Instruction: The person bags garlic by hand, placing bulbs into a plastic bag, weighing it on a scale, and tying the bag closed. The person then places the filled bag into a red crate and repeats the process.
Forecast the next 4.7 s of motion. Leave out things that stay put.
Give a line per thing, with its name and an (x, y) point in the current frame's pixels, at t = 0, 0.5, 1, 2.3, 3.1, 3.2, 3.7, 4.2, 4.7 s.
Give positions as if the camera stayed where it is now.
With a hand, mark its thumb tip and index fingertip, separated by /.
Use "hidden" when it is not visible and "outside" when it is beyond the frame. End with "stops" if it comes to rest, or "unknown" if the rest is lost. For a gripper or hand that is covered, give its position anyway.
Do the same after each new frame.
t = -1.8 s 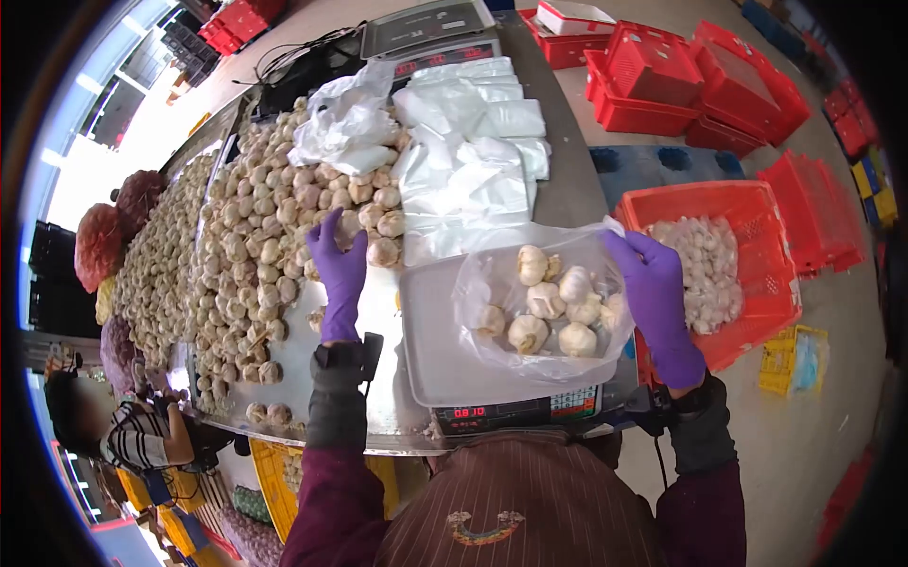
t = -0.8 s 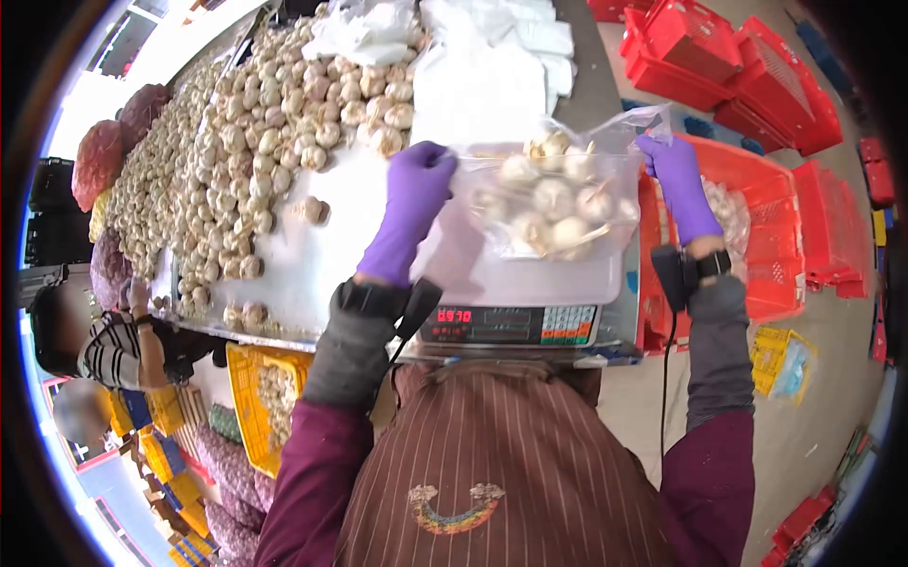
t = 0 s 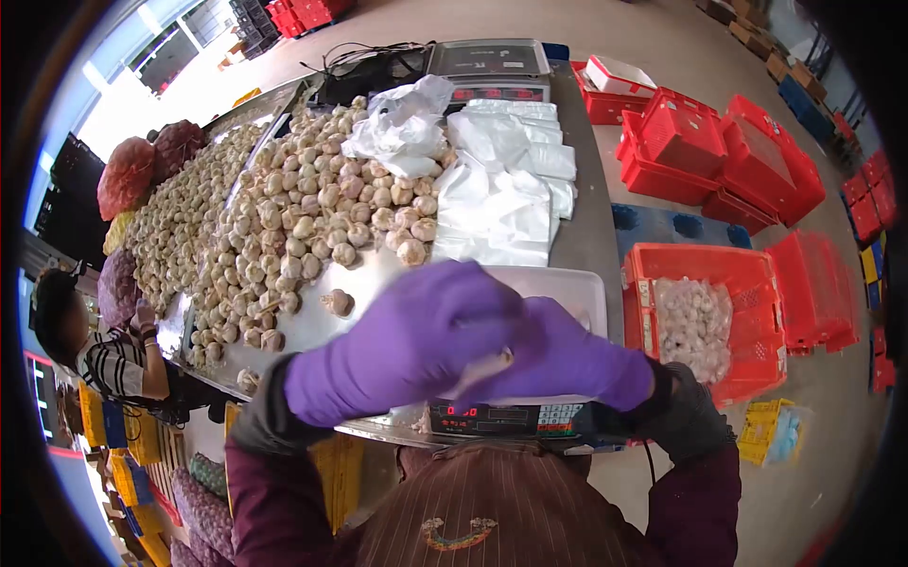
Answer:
clear plastic bag of garlic: (490, 371) (495, 335) (516, 320) (472, 315) hidden hidden hidden hidden hidden
clear plastic bag of garlic: hidden hidden hidden hidden hidden hidden (479, 206) (396, 302) (421, 315)
left hand: (479, 353)/(523, 328) (511, 284)/(520, 283) (452, 263)/(443, 274) (380, 298)/(391, 281) (498, 218)/(492, 208) (484, 183)/(477, 187) (457, 198)/(460, 196) (357, 196)/(376, 202) (234, 304)/(220, 305)
right hand: (481, 384)/(463, 316) (537, 297)/(525, 267) (577, 319)/(572, 322) (510, 285)/(497, 316) (708, 325)/(703, 318) (707, 277)/(705, 266) (516, 199)/(514, 186) (454, 219)/(448, 207) (414, 295)/(416, 291)

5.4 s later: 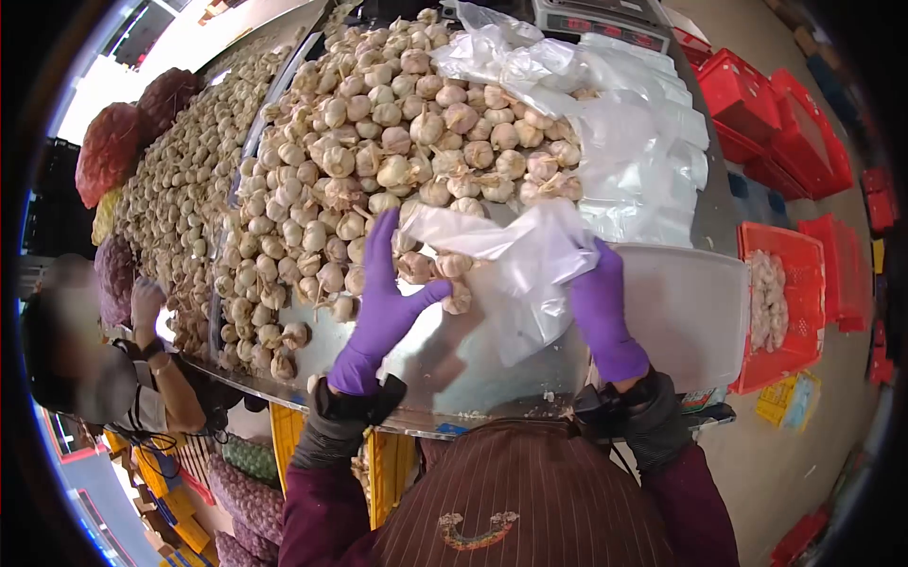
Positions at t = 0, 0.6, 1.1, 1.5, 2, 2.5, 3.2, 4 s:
clear plastic bag of garlic: (525, 269) (489, 302) (487, 214) (438, 278) (296, 282) (322, 317) (423, 261) (706, 298)
left hand: (452, 286)/(395, 211) (464, 240)/(475, 256) (480, 276)/(476, 261) (390, 274)/(386, 264) (289, 313)/(281, 311) (240, 388)/(227, 365) (355, 274)/(368, 260) (604, 271)/(607, 271)
right hand: (571, 244)/(563, 232) (638, 198)/(618, 161) (463, 232)/(475, 252) (452, 315)/(504, 221) (403, 291)/(401, 242) (415, 253)/(418, 248) (484, 225)/(481, 211) (771, 252)/(754, 245)

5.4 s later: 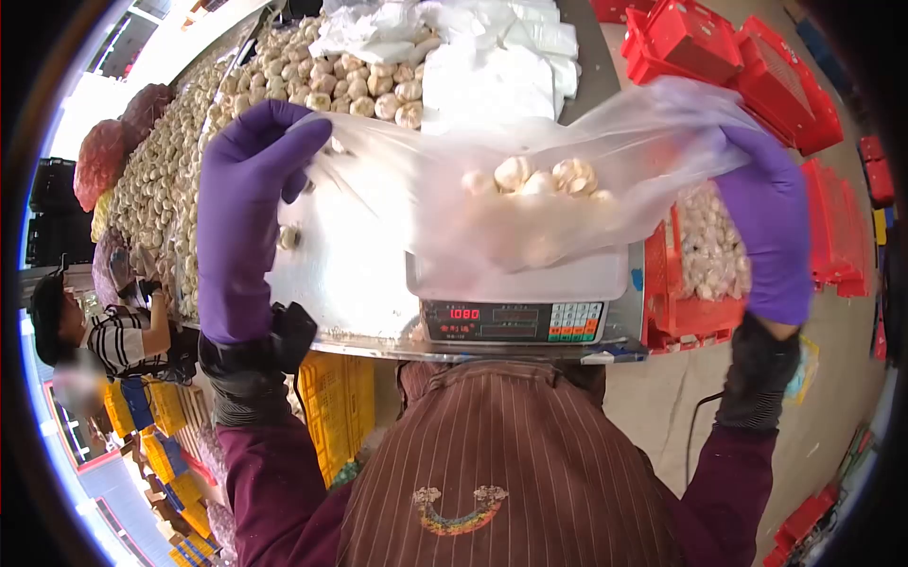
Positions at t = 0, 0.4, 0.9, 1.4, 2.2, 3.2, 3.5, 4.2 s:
clear plastic bag of garlic: (536, 198) (503, 171) (535, 155) (503, 193) (506, 207) (519, 198) (475, 188) (760, 262)
left hand: (332, 123)/(331, 126) (371, 92)/(366, 80) (355, 126)/(350, 106) (494, 135)/(508, 111) (523, 182)/(527, 153) (475, 141)/(484, 153) (409, 151)/(414, 143) (691, 173)/(673, 149)
right hand: (702, 142)/(680, 119) (565, 190)/(570, 137) (649, 129)/(609, 104) (531, 163)/(507, 139) (507, 174)/(507, 158) (563, 224)/(554, 207) (490, 193)/(497, 177) (757, 285)/(747, 264)

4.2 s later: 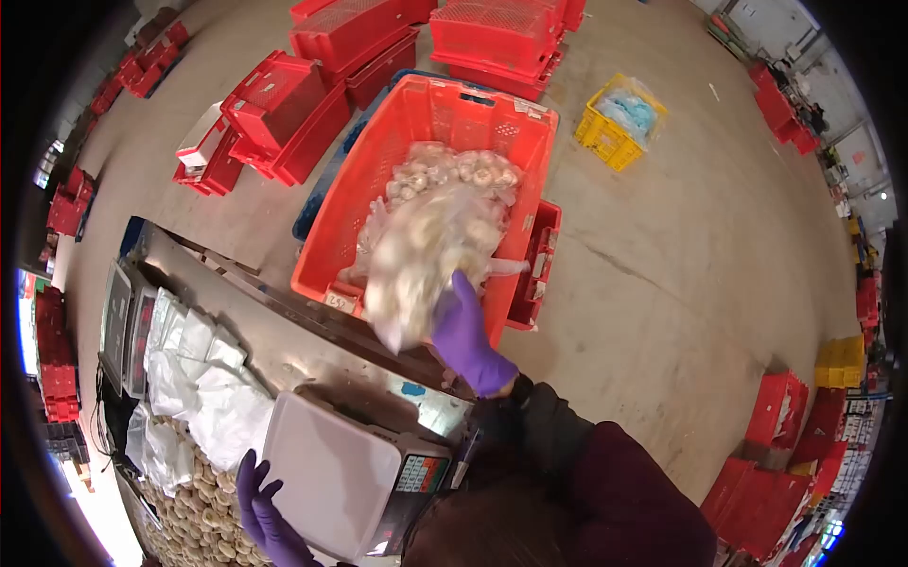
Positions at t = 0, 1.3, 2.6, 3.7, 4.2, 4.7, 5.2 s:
clear plastic bag of garlic: hidden (222, 429) (189, 556) outside outside (261, 558) outside
left hand: (249, 501)/(242, 462) (231, 435)/(217, 428) outside outside outside outside outside
right hand: (443, 288)/(422, 279) (225, 423)/(217, 412) (231, 441)/(199, 413) outside outside/(245, 564) (237, 546)/(235, 535) outside/(250, 557)

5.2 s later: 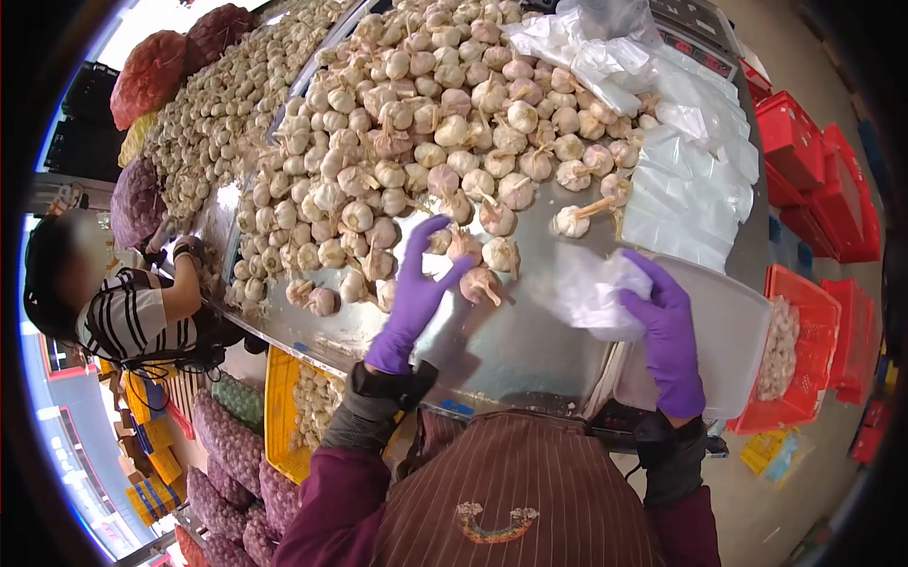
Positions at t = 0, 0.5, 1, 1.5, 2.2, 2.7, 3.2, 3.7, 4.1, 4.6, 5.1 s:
clear plastic bag of garlic: (593, 291) (603, 291) (610, 262) (499, 266) (507, 188) (478, 289) (470, 291) (469, 348) (463, 225) (672, 243) (761, 354)
left hand: (467, 268)/(450, 224) (544, 208)/(552, 214) (543, 188)/(547, 196) (467, 177)/(463, 192) (471, 211)/(474, 210) (435, 283)/(418, 252) (400, 288)/(355, 232) (408, 363)/(399, 336) (383, 216)/(397, 205) (484, 214)/(510, 185) (607, 219)/(586, 190)
right hand: (625, 297)/(629, 255) (649, 254)/(638, 253) (678, 259)/(661, 236) (604, 226)/(583, 175) (503, 235)/(517, 248) (513, 271)/(515, 226) (568, 283)/(559, 252) (534, 331)/(528, 310) (531, 162)/(530, 163) (806, 202)/(788, 189) (809, 331)/(801, 324)

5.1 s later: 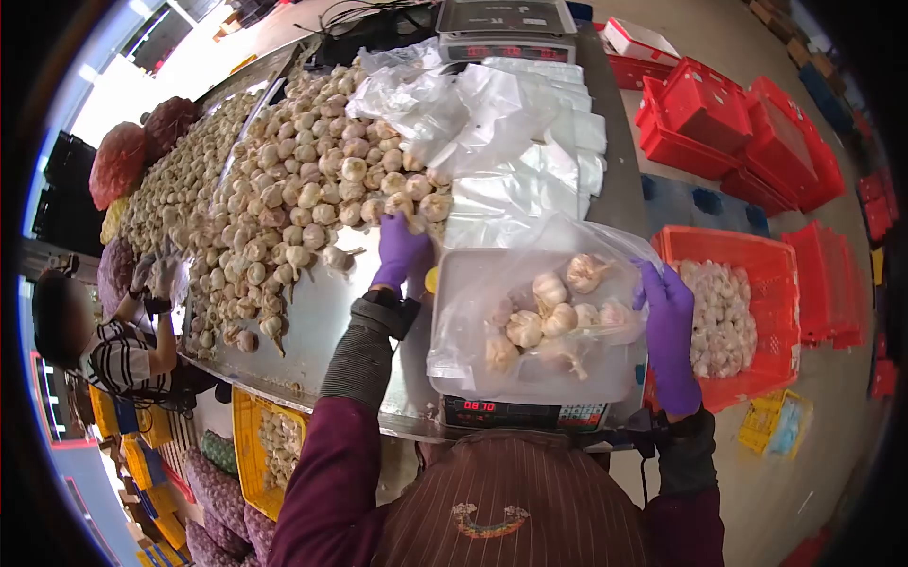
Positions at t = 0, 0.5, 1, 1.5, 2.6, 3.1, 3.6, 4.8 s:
clear plastic bag of garlic: (546, 312) (573, 323) (562, 367) (566, 359) (571, 321) (559, 313) (508, 360) hidden
left hand: (423, 234)/(401, 215) (499, 317)/(508, 279) (386, 322)/(408, 323) (558, 370)/(571, 341) (558, 331)/(578, 312) (521, 258)/(532, 266) (498, 389)/(486, 313) (522, 201)/(517, 179)
right hand: (649, 269)/(638, 266) (723, 330)/(720, 311) (727, 317)/(709, 281) (583, 336)/(557, 312) (578, 302)/(571, 301) (596, 336)/(586, 321) (522, 314)/(517, 312) (691, 156)/(679, 152)

